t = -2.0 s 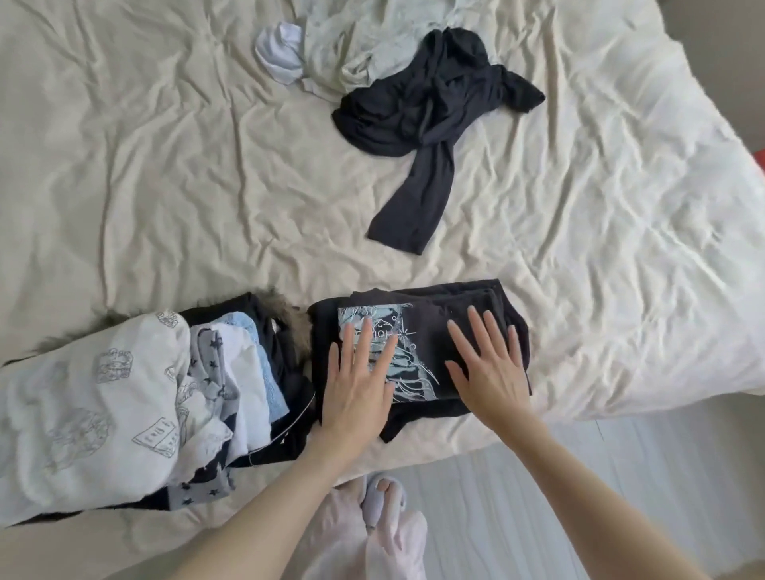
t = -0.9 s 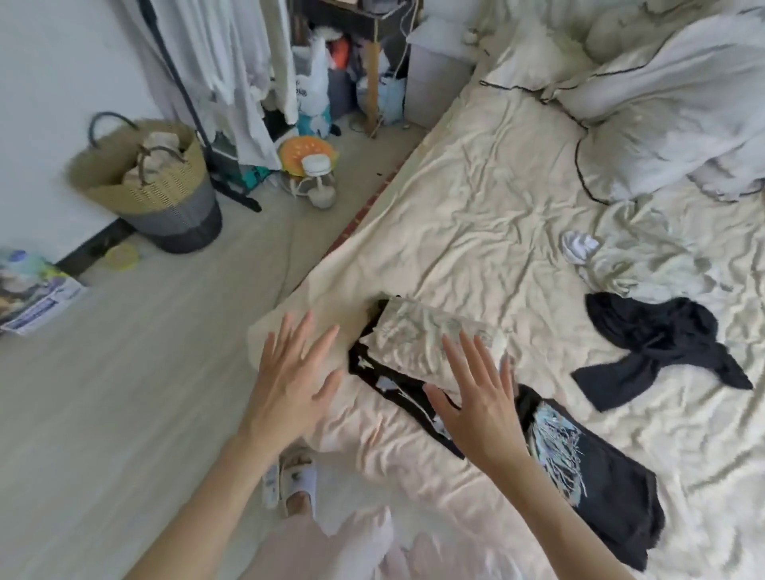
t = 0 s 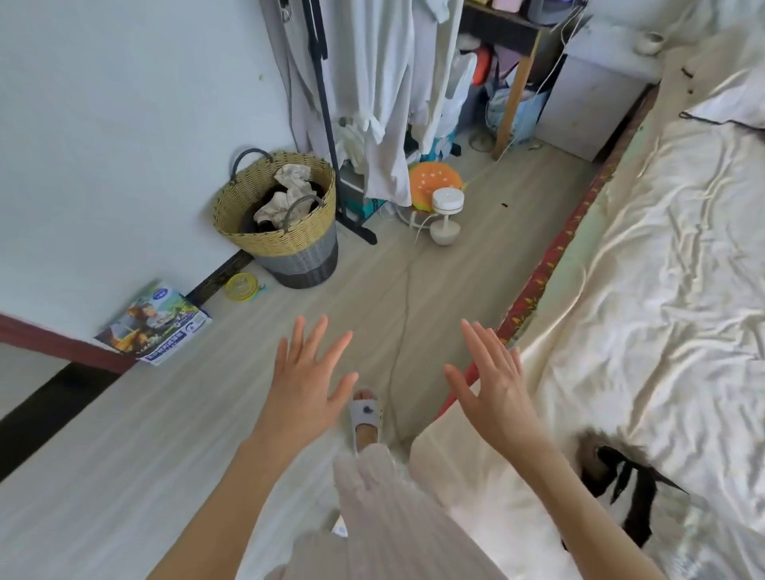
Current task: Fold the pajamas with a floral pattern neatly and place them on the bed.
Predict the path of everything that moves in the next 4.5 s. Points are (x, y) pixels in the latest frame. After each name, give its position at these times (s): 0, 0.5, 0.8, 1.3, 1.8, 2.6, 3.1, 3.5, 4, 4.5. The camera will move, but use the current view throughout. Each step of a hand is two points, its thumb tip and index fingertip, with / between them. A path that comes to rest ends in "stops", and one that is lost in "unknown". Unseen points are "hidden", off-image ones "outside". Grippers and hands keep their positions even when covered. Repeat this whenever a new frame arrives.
pale floral pajama top with lace collar: outside outside outside outside outside outside outside outside outside (728, 243)
left hand: (352, 371)/(347, 329) (379, 198)/(379, 180) (412, 149)/(420, 144) (479, 99)/(497, 87) (630, 102)/(660, 93) (744, 202)/outside (729, 277)/outside (732, 279)/outside outside (679, 187)/(677, 189)
right hand: (442, 363)/(462, 320) (435, 206)/(460, 191) (460, 165)/(489, 159) (519, 96)/(554, 105) (669, 115)/(705, 129) outside outside outside outside (713, 227)/(706, 233)

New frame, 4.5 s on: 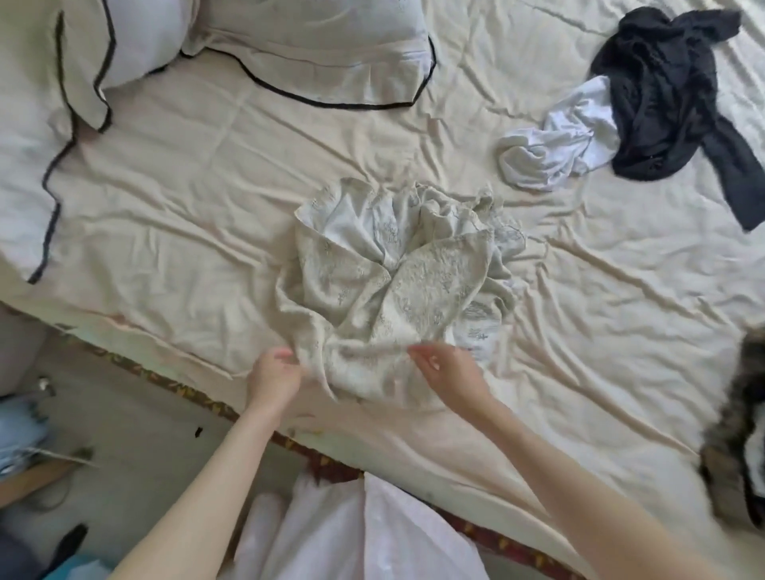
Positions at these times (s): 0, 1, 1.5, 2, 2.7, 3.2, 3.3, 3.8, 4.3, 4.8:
pale floral pajama top with lace collar: (394, 287) (402, 314) (398, 311) (408, 312) (439, 310) (343, 174) outside hidden hidden hidden
left hand: (297, 368)/(296, 360) (266, 394)/(254, 378) (417, 364)/(427, 321) (413, 312)/(415, 299) (491, 210)/(481, 210) outside unknown
right hand: (413, 352)/(407, 346) (496, 363)/(507, 378) (532, 335)/(528, 356) (522, 276)/(523, 290) (549, 270)/(540, 270) outside unknown

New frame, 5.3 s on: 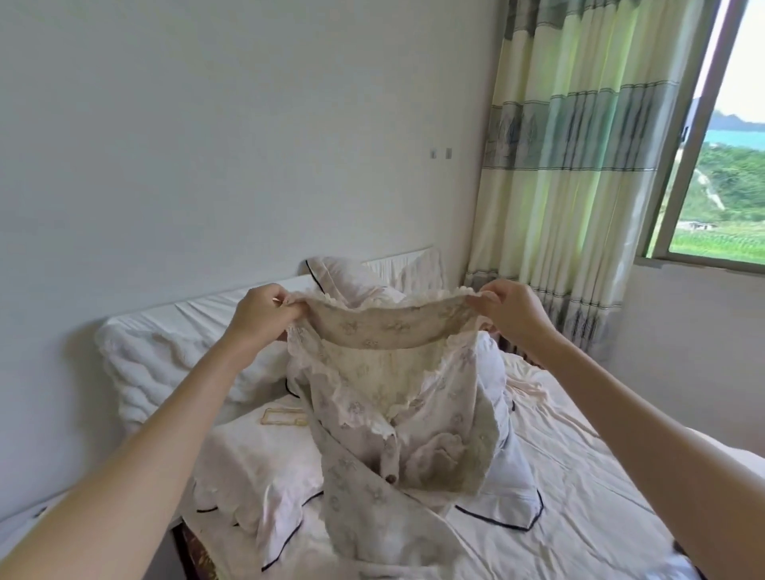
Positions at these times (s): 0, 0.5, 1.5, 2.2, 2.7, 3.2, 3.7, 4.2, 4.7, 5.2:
pale floral pajama top with lace collar: (392, 448) (417, 507) (409, 526) (397, 552) (401, 544) (409, 535) (408, 512) (415, 530) (411, 512) (419, 529)
left hand: (305, 303)/(298, 308) (331, 388)/(316, 399) (335, 412)/(337, 415) (293, 426)/(305, 418) (304, 403)/(302, 400) (337, 433)/(341, 414) (336, 349)/(341, 359) (360, 417)/(361, 391) (331, 331)/(344, 324) (359, 359)/(381, 352)
right hand: (468, 294)/(478, 304) (493, 350)/(506, 367) (495, 399)/(499, 408) (476, 431)/(465, 416) (487, 437)/(471, 410) (490, 411)/(473, 399) (502, 357)/(510, 387) (509, 352)/(504, 384) (508, 384)/(467, 368) (497, 383)/(483, 385)

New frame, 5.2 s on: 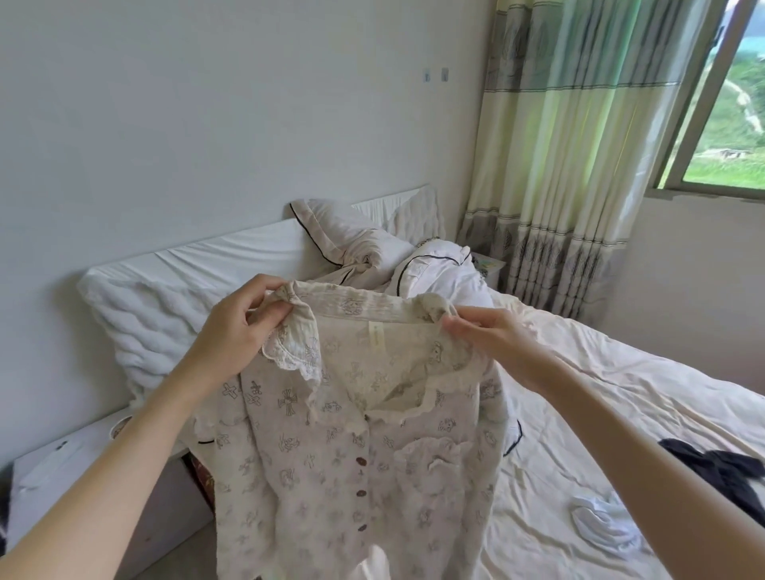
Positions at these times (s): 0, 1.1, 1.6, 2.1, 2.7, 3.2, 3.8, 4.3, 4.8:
pale floral pajama top with lace collar: (359, 460) outside (379, 576) (379, 517) (381, 523) (377, 523) (357, 506) (372, 535) (370, 540)
left hand: (292, 300)/(305, 291) (172, 475)/(152, 507) (337, 412)/(339, 402) (350, 413)/(350, 408) (354, 427)/(351, 417) (306, 478)/(301, 482) (282, 424)/(280, 423) (283, 530)/(290, 541) (271, 538)/(275, 545)
right hand: (442, 321)/(428, 324) (539, 515)/(607, 540) (438, 416)/(462, 432) (417, 413)/(426, 423) (415, 424)/(422, 423) (370, 505)/(377, 487) (338, 511)/(351, 490) (352, 575)/(364, 552) (349, 570)/(358, 546)

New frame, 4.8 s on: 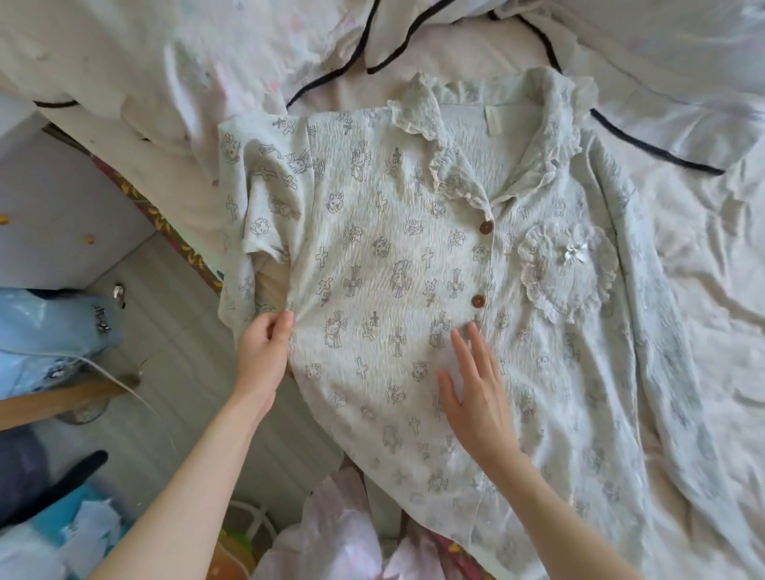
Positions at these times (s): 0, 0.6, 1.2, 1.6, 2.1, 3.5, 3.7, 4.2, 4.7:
pale floral pajama top with lace collar: (472, 317) (485, 310) (492, 304) (505, 298) (496, 297) (519, 314) (524, 315) (513, 315) (515, 338)
left hand: (290, 309)/(299, 316) (474, 263)/(472, 221) (489, 249)/(480, 201) (491, 250)/(479, 205) (491, 247)/(476, 206) (597, 309)/(599, 267) (591, 310)/(591, 270) (587, 342)/(598, 303) (554, 509)/(554, 462)
right hand: (443, 367)/(452, 327) (610, 248)/(628, 227) (641, 186)/(618, 215) (648, 186)/(649, 199) (670, 162)/(679, 200) (726, 289)/(721, 270) (760, 265)/(747, 253) (660, 374)/(667, 346) (641, 502)/(652, 530)

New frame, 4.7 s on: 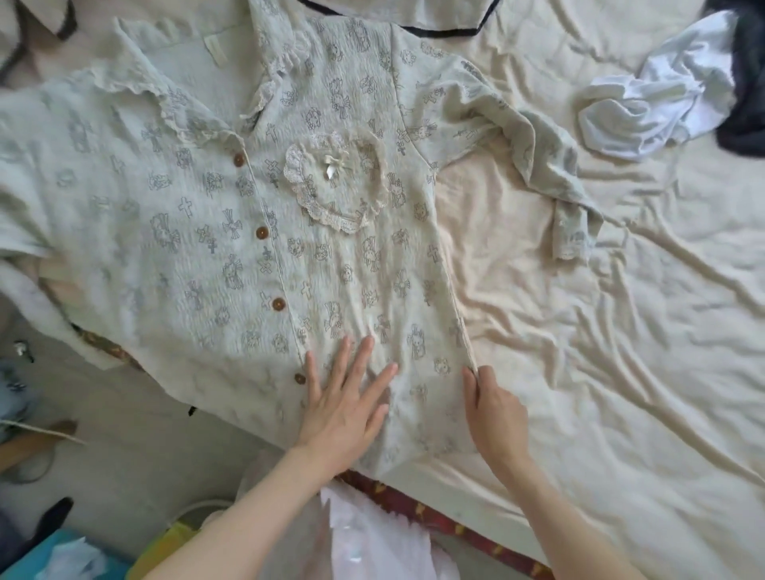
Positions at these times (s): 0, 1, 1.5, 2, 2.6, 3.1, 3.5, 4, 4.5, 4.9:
pale floral pajama top with lace collar: (269, 257) (281, 252) (266, 245) (259, 247) (252, 226) (269, 219) (257, 225) (262, 233) (234, 231) (217, 234)
left hand: (383, 404)/(386, 363) (388, 322)/(393, 286) (392, 240)/(390, 256) (193, 263)/(204, 268) (316, 62)/(321, 55) (361, 26)/(358, 20) (320, 154)/(307, 127) (168, 279)/(171, 285) (112, 276)/(124, 263) (167, 275)/(173, 275)
right hand: (470, 372)/(480, 393) (582, 210)/(573, 219) (368, 331)/(362, 311) (358, 237)/(362, 240) (401, 181)/(392, 187) (415, 174)/(409, 177) (375, 201)/(379, 199) (254, 271)/(246, 275) (195, 279)/(196, 282) (196, 283)/(188, 287)

